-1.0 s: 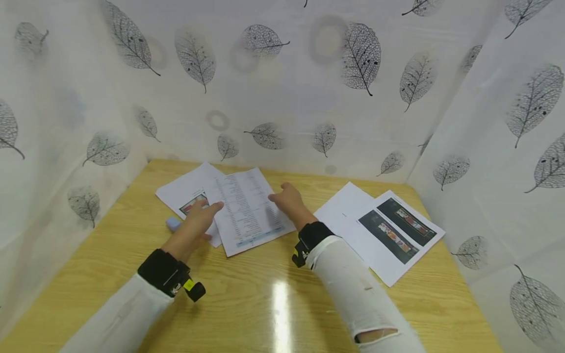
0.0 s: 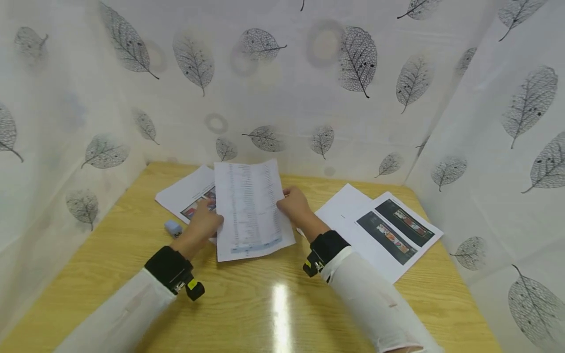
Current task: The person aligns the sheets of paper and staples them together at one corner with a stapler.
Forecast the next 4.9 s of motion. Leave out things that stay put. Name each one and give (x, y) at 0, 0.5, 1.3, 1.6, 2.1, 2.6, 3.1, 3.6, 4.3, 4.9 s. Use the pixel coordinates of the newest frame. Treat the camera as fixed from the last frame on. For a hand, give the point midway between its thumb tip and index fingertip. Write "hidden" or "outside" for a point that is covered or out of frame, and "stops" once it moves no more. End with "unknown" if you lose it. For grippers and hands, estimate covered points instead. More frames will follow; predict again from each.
paper sheet with printed table: (252, 210) (271, 218) (281, 269) (281, 280) (281, 281) (281, 282) (287, 283) stops
left hand: (217, 209) (234, 218) (248, 273) (246, 278) (246, 285) (249, 288) (267, 260) (311, 225) (355, 210) (351, 215)
right hand: (281, 200) (302, 215) (315, 273) (314, 280) (319, 270) (314, 279) (327, 265) (376, 245) (419, 246) (415, 255)

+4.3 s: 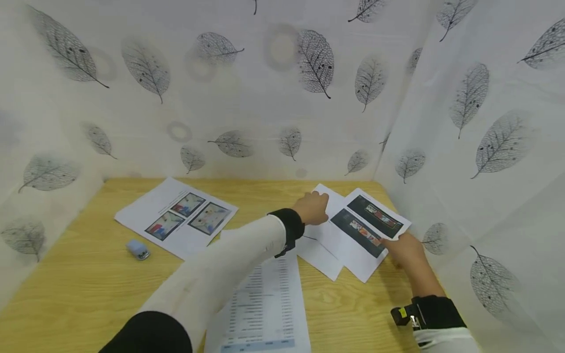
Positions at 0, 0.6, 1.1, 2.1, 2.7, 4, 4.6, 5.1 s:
paper sheet with two dark screenshots: (361, 231) (359, 230) (355, 228) (355, 215) (326, 205) (255, 263) (255, 279) (256, 286)
left hand: (325, 209) (323, 215) (324, 218) (321, 202) (287, 200) (221, 263) (220, 287) (219, 294)
right hand: (388, 238) (385, 247) (381, 244) (386, 226) (359, 212) (294, 255) (291, 272) (291, 280)

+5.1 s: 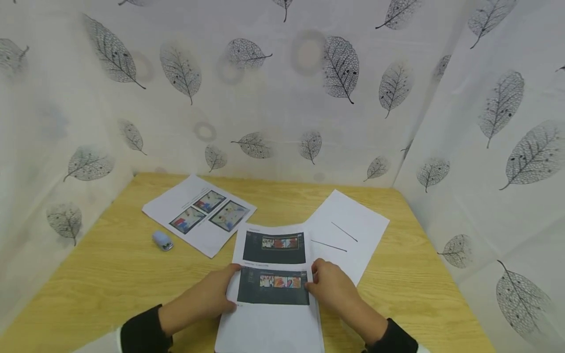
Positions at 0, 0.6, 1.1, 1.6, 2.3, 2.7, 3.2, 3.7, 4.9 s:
paper sheet with two drawn lines: (341, 237) (341, 237) (341, 237) (341, 237) (341, 237) (341, 237) (343, 236) (345, 237) (367, 217)
left hand: (237, 289) (236, 289) (243, 290) (265, 249) (311, 210) (322, 213) (325, 222) (327, 218) (343, 198)
right hand: (308, 281) (309, 276) (310, 275) (329, 263) (367, 244) (378, 243) (377, 241) (377, 238) (397, 227)

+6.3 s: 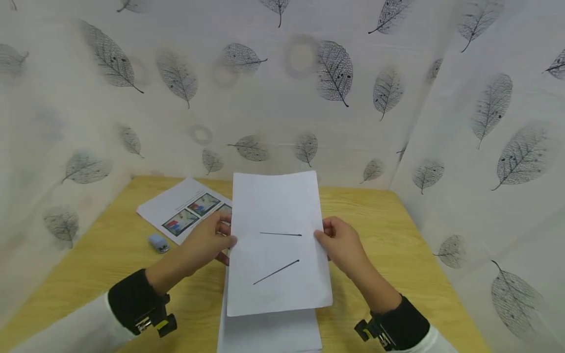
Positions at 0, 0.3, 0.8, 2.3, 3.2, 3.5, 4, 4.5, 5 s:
paper sheet with two drawn lines: (277, 243) (265, 259) (264, 279) (261, 291) (256, 293) stops
left hand: (236, 229) (224, 245) (225, 268) (224, 280) (221, 276) (206, 263) (182, 240) (178, 240) (178, 234)
right hand: (317, 231) (306, 248) (305, 266) (303, 268) (302, 267) (303, 256) (280, 211) (252, 196) (243, 199)

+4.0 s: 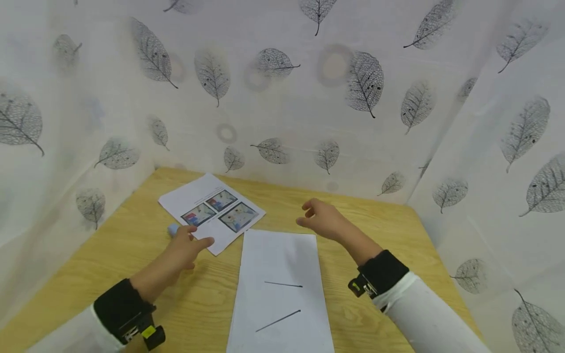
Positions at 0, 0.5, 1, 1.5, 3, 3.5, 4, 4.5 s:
paper sheet with three photos: (212, 211) (212, 211) (212, 211) (214, 209) (227, 203) (252, 210) (269, 222) (280, 245)
left hand: (203, 234) (199, 233) (199, 227) (198, 227) (196, 224) (217, 227) (231, 209) (243, 225)
right hand: (300, 215) (272, 197) (262, 199) (259, 205) (272, 193) (284, 204) (302, 213) (318, 241)

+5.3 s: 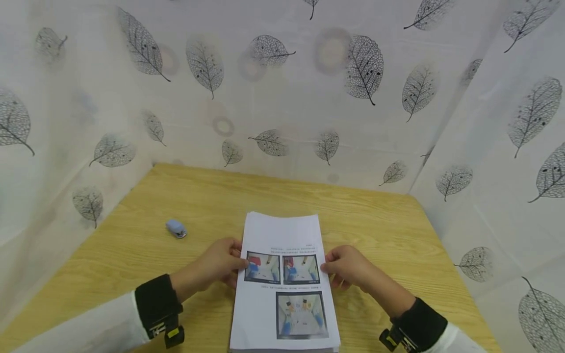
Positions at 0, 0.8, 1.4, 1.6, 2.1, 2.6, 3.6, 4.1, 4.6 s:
paper sheet with three photos: (283, 277) (284, 285) (283, 285) (284, 285) (285, 284) (282, 281) (280, 255) (287, 214) (290, 217)
left hand: (248, 259) (250, 271) (237, 260) (240, 258) (243, 258) (244, 259) (245, 229) (242, 199) (251, 217)
right hand: (322, 271) (324, 280) (328, 268) (326, 267) (324, 265) (322, 265) (320, 249) (329, 217) (327, 226)

